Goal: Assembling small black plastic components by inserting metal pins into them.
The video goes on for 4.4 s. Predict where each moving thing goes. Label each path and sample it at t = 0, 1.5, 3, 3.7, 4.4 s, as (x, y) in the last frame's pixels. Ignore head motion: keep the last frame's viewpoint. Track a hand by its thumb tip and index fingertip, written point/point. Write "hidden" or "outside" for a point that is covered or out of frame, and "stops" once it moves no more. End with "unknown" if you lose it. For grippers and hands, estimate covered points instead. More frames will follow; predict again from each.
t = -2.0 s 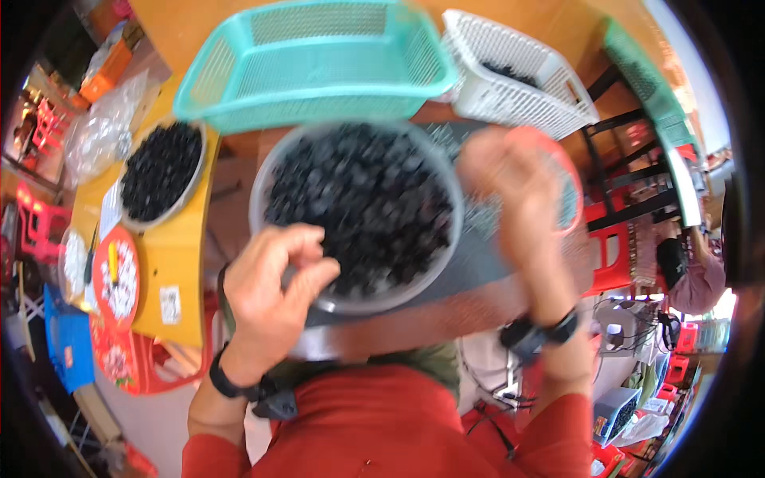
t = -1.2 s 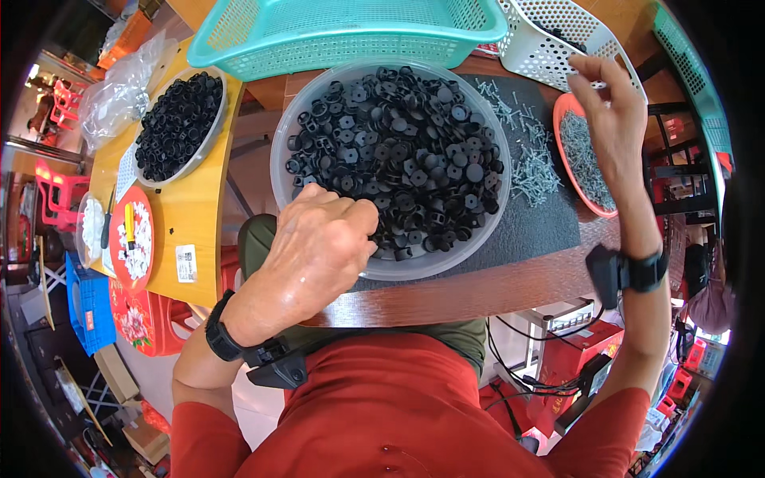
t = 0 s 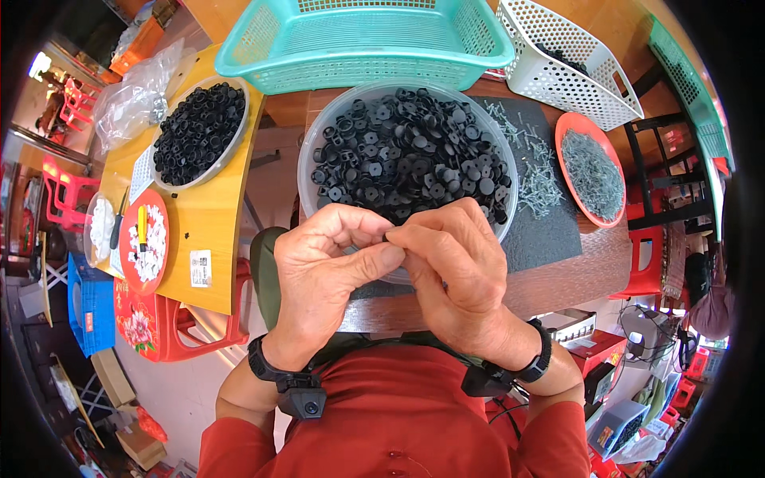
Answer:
small black plastic disc: (386, 237) (390, 250) (392, 253) (412, 254) (414, 256)
small metal spring: hidden hidden hidden (489, 239) (426, 255)
left hand: (395, 250)/(388, 221) (394, 260)/(389, 233) (392, 265)/(385, 239) (404, 267)/(403, 235) (411, 269)/(406, 236)
right hand: (406, 249)/(401, 232) (407, 255)/(407, 239) (525, 221)/(533, 221) (498, 251)/(501, 233) (435, 260)/(446, 247)

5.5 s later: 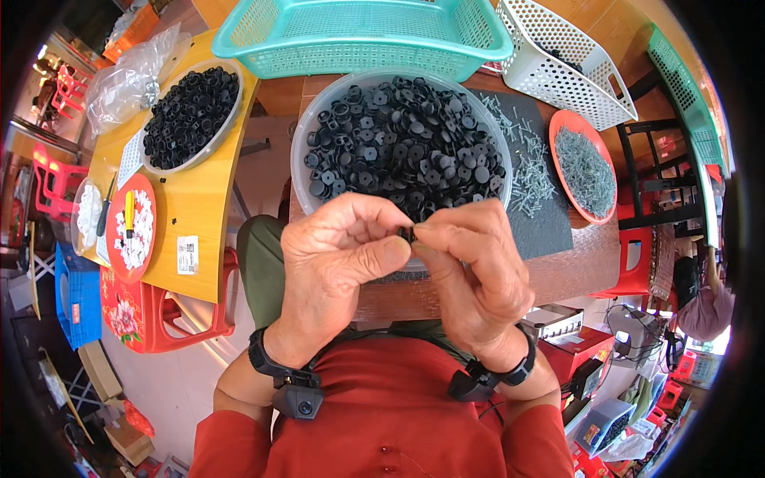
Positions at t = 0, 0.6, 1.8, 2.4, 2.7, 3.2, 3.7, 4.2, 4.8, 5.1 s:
small black plastic disc: (405, 234) (364, 217) (378, 216) (390, 227) (390, 230) (403, 230) (396, 230) (396, 230) (403, 236) (401, 235)
black plastic cap: hidden hidden (403, 211) (417, 219) (424, 218) (420, 222) stops
small metal spring: hidden (377, 216) (391, 214) (401, 224) (405, 229) (416, 229) (409, 228) (408, 228) hidden hidden
left hand: (408, 244)/(401, 218) (365, 224)/(358, 203) (385, 233)/(370, 204) (390, 243)/(385, 215) (394, 244)/(387, 217) (413, 252)/(398, 218) (408, 246)/(392, 221) (404, 238)/(393, 224) (416, 249)/(399, 229) (414, 247)/(397, 226)
right hand: (422, 243)/(429, 230) (439, 251)/(425, 244) (407, 231)/(421, 209) (415, 240)/(420, 207) (425, 236)/(429, 204) unknown

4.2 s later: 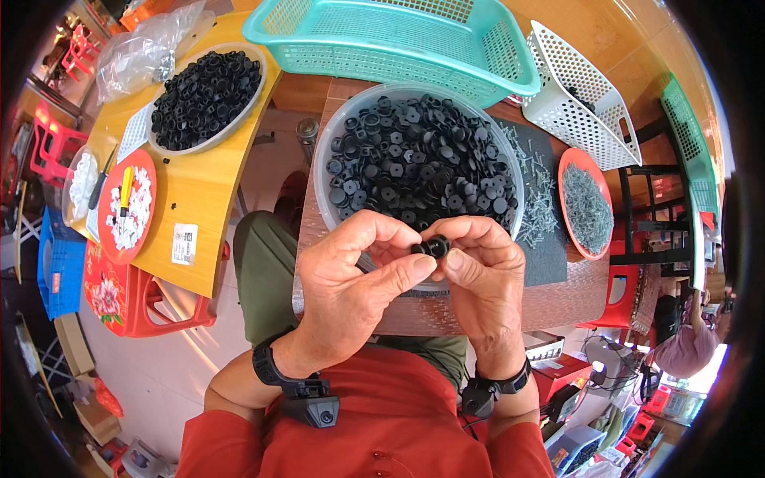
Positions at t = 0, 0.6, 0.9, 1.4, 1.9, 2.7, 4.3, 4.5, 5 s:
small black plastic disc: (418, 250) (424, 256) (422, 255) (422, 254) (420, 252) (423, 253) (440, 259) stops
left hand: (426, 259)/(417, 244) (435, 270)/(421, 249) (433, 267)/(419, 246) (432, 265)/(419, 249) (430, 262)/(416, 247) (432, 266)/(415, 244) (449, 272)/(433, 251) (446, 273)/(431, 249) (444, 278)/(431, 246)
right hand: (445, 254)/(447, 226) (445, 255)/(445, 228) (446, 253)/(445, 226) (449, 249)/(446, 223) (450, 249)/(446, 223) (445, 251)/(445, 225) (465, 246)/(456, 228) unknown

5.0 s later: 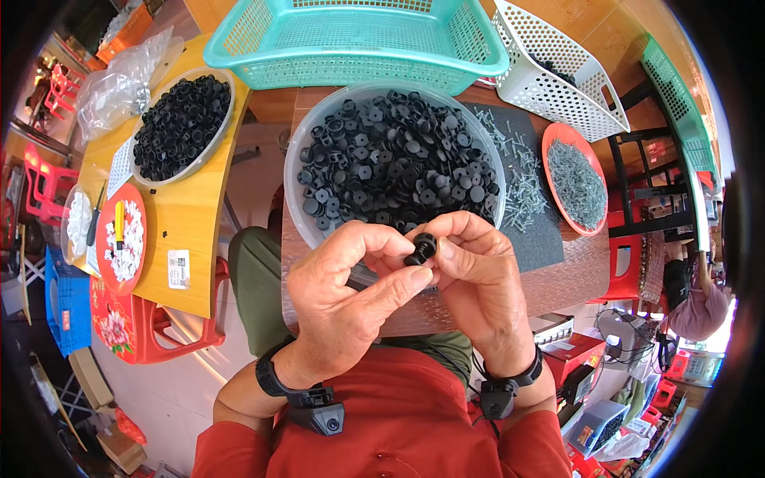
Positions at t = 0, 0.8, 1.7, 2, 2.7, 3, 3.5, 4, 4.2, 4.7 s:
small black plastic disc: (414, 258) (441, 266) (447, 278) (433, 282) (382, 303) (380, 306) (380, 300) (379, 297) (381, 294) (383, 290)
black plastic cap: hidden (453, 249) (459, 259) (445, 259) (395, 276) (391, 278) (391, 274) (392, 271) stops
small metal spring: hidden (447, 256) (453, 268) (439, 270) hidden hidden hidden hidden hidden hidden
left hand: (423, 278)/(404, 248) (446, 288)/(430, 256) (453, 292)/(435, 268) (439, 296)/(420, 277) (395, 313)/(368, 301) (393, 314)/(368, 304) (391, 308)/(367, 297) (393, 307)/(366, 293) (393, 303)/(368, 290) (395, 300)/(370, 286)

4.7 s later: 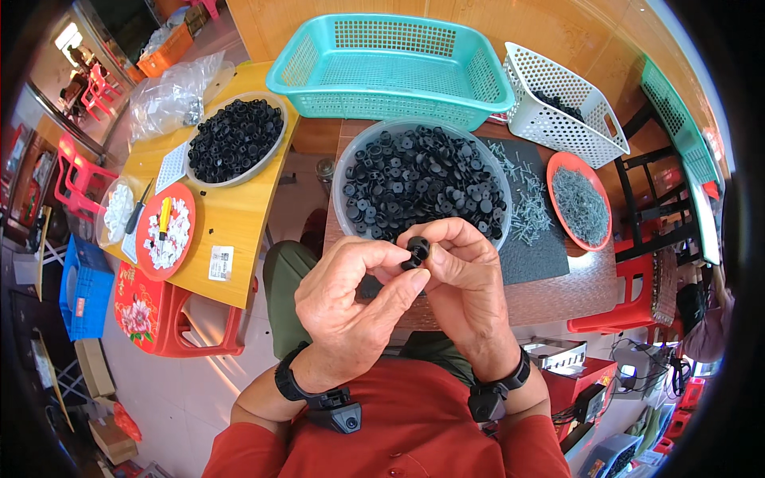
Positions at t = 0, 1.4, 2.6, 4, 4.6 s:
small black plastic disc: (410, 263) (409, 258) (416, 259) (437, 260) hidden
black plastic cap: (418, 247) (420, 248) (421, 253) (440, 258) hidden
left hand: (419, 273)/(401, 258) (421, 270)/(401, 254) (424, 277)/(415, 238) (444, 271)/(445, 247) (365, 213)/(365, 194)
right hand: (434, 250)/(426, 229) (435, 249)/(428, 232) (431, 255)/(432, 239) (437, 286)/(449, 247) (568, 102)/(570, 95)

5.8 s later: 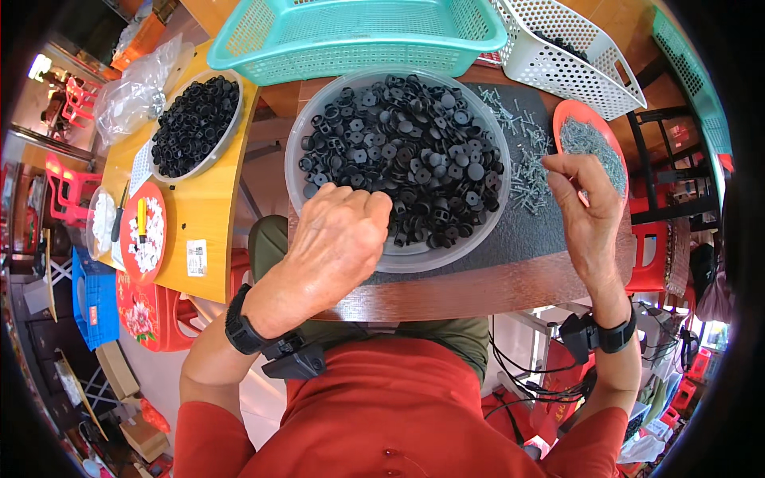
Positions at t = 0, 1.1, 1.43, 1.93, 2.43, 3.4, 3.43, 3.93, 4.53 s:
small black plastic disc: hidden (387, 223) (394, 235) (394, 238) (389, 242) (399, 240) (397, 240) (394, 246) (394, 249)
thin metal pin: (541, 161) (392, 224) hidden hidden hidden hidden hidden hidden hidden
small metal spring: hidden hidden hidden hidden hidden (509, 229) (498, 231) (409, 248) (404, 249)
left hand: (370, 229)/(374, 226) (380, 221)/(380, 203) (391, 238)/(398, 222) (388, 254)/(393, 224) (394, 255)/(385, 227) (395, 254)/(392, 226) (395, 254)/(390, 225) (392, 262)/(396, 229) (399, 263)/(396, 232)
right hand: (554, 179)/(554, 164) (398, 236)/(403, 217) (407, 237)/(427, 206) (519, 223)/(528, 210) (532, 216)/(536, 211) (518, 233)/(524, 230) (511, 237)/(518, 233) (432, 259)/(434, 250) (424, 255)/(423, 248)

